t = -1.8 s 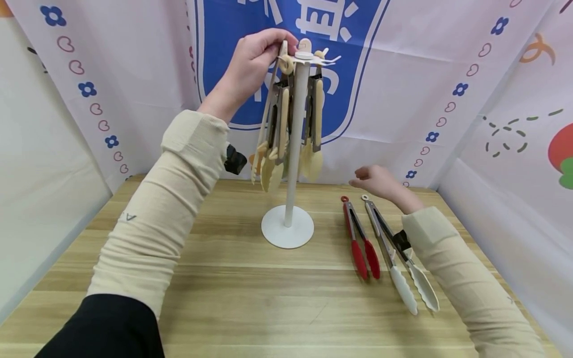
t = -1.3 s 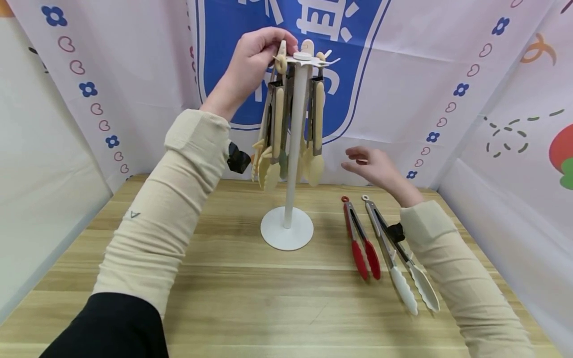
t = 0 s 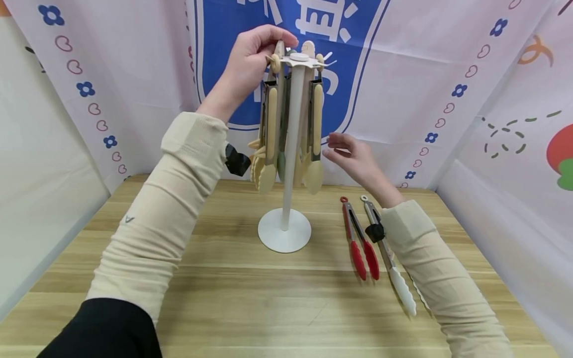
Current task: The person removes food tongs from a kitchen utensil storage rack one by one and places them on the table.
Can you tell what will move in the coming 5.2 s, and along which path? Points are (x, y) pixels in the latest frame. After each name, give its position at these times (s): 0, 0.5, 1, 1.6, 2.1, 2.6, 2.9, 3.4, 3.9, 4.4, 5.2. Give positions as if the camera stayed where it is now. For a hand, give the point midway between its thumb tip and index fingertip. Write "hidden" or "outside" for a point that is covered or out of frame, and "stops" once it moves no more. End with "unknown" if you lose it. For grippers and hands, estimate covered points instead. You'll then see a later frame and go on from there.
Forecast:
steel tongs with cream silicone tips: (316, 127) (316, 127) (316, 127) (317, 127) (317, 125) (320, 123) (322, 122) (329, 118) (337, 125) (347, 140) (373, 153)
left hand: (277, 44) (271, 34) (295, 44) (308, 61) (309, 72) stops
right hand: (318, 144) (314, 138) (307, 137) (301, 137) (304, 142) (309, 135) (312, 135) (319, 129) (326, 135) (337, 147) (365, 159)

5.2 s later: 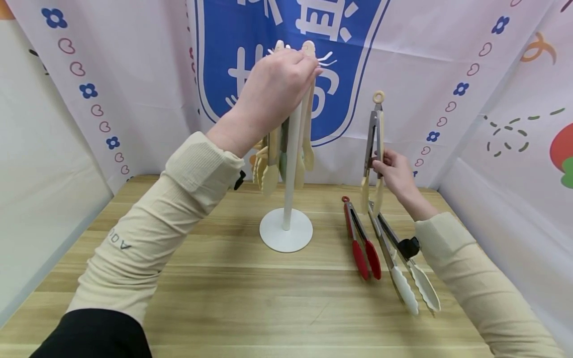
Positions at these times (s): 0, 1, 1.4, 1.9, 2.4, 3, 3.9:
steel tongs with cream silicone tips: (374, 152) (402, 165) (413, 175) (421, 188) (424, 203) (421, 222) (412, 234)
right hand: (366, 158) (395, 170) (404, 177) (411, 186) (413, 200) (410, 221) (399, 230)

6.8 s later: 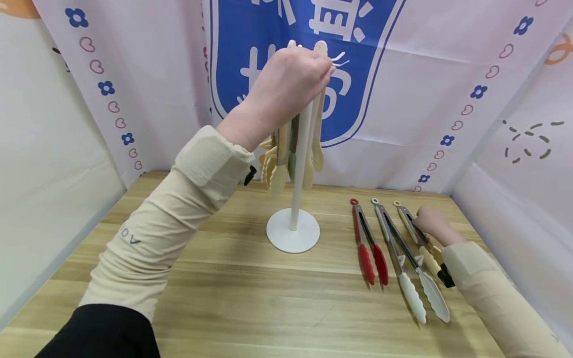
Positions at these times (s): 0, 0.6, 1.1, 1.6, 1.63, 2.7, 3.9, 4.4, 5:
light wooden tongs: (316, 117) (316, 117) (316, 117) (316, 117) (316, 117) (316, 117) (322, 113) (322, 112) (331, 114)
left hand: (320, 74) (315, 74) (309, 74) (308, 67) stops

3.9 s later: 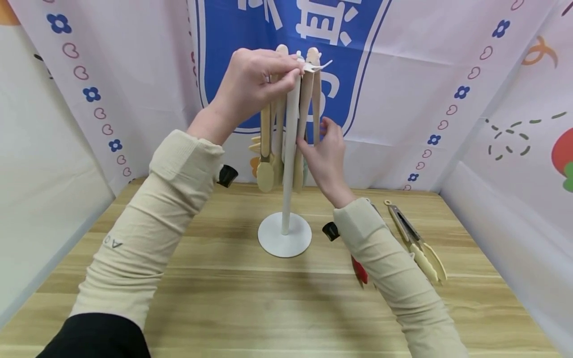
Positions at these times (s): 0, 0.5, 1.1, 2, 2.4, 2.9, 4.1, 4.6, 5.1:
light wooden tongs: (310, 117) (310, 116) (318, 118) (328, 113) (333, 110) (348, 112) (396, 146) (413, 155) (432, 165)
right hand: (301, 129) (299, 132) (310, 130) (320, 120) (327, 116) (343, 118) (389, 146) (407, 154) (423, 166)

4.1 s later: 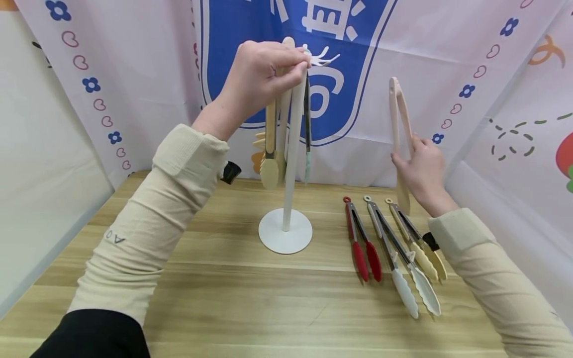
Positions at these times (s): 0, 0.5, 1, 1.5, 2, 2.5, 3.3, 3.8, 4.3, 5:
light wooden tongs: (402, 144) (419, 154) (437, 164) (448, 177) (444, 197) (441, 214) (435, 225) (432, 232) (430, 235) (425, 231)
right hand: (394, 144) (412, 153) (427, 165) (436, 180) (431, 200) (429, 215) (427, 229) (424, 238) (422, 238) (394, 190)

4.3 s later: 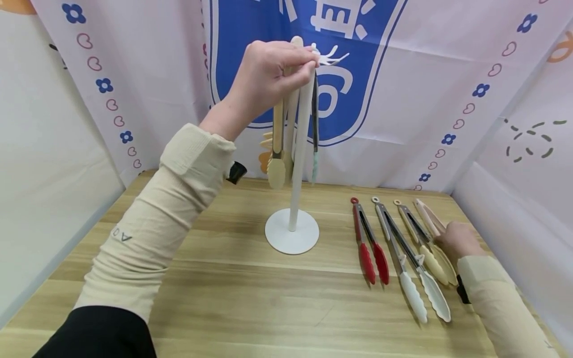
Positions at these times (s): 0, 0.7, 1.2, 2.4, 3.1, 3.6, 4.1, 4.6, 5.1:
left hand: (308, 65) (307, 66) (308, 64) (308, 65) (308, 66) (304, 58) (255, 74) (258, 111) (266, 126)
right hand: (432, 241) (404, 191) (383, 154) (354, 67) (325, 49) (318, 57) stops

